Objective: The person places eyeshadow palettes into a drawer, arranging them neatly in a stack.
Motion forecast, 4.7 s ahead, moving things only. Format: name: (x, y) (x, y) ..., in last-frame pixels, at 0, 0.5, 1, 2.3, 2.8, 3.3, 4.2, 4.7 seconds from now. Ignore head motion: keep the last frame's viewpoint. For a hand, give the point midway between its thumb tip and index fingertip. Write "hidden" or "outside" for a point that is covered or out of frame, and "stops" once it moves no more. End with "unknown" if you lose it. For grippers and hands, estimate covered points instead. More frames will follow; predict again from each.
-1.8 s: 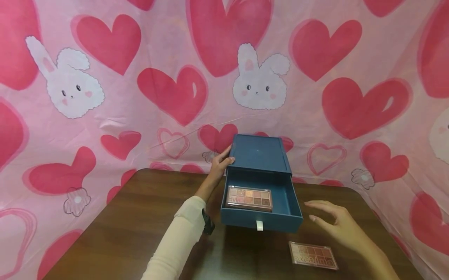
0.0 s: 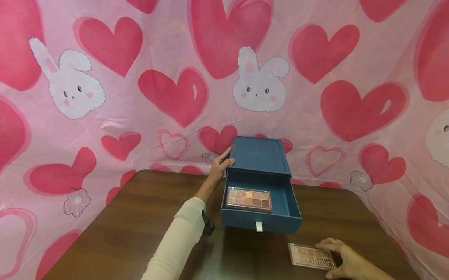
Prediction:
beige eyeshadow palette with lettered clear lid: (312, 257) (312, 257) (312, 258) (319, 242) (323, 230) (328, 217) (325, 203) (304, 196)
right hand: (322, 265) (321, 265) (322, 265) (330, 249) (334, 237) (339, 224) (337, 209) (314, 201)

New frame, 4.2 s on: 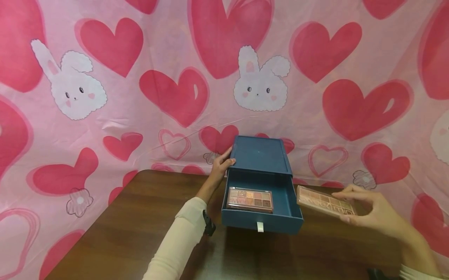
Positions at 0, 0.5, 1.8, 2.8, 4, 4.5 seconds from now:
beige eyeshadow palette with lettered clear lid: (326, 204) (305, 197) (254, 194) (251, 196) stops
right hand: (339, 209) (316, 202) (263, 197) (260, 200) (274, 226) (260, 249)

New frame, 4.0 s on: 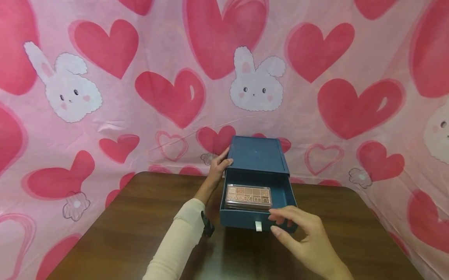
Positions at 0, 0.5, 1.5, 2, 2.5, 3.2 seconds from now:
blue drawer with white pull tab: (260, 205) (260, 205) (259, 205) (258, 201) (258, 195) (257, 182)
right hand: (272, 225) (258, 249) (249, 227) (249, 222) (249, 213) (249, 192)

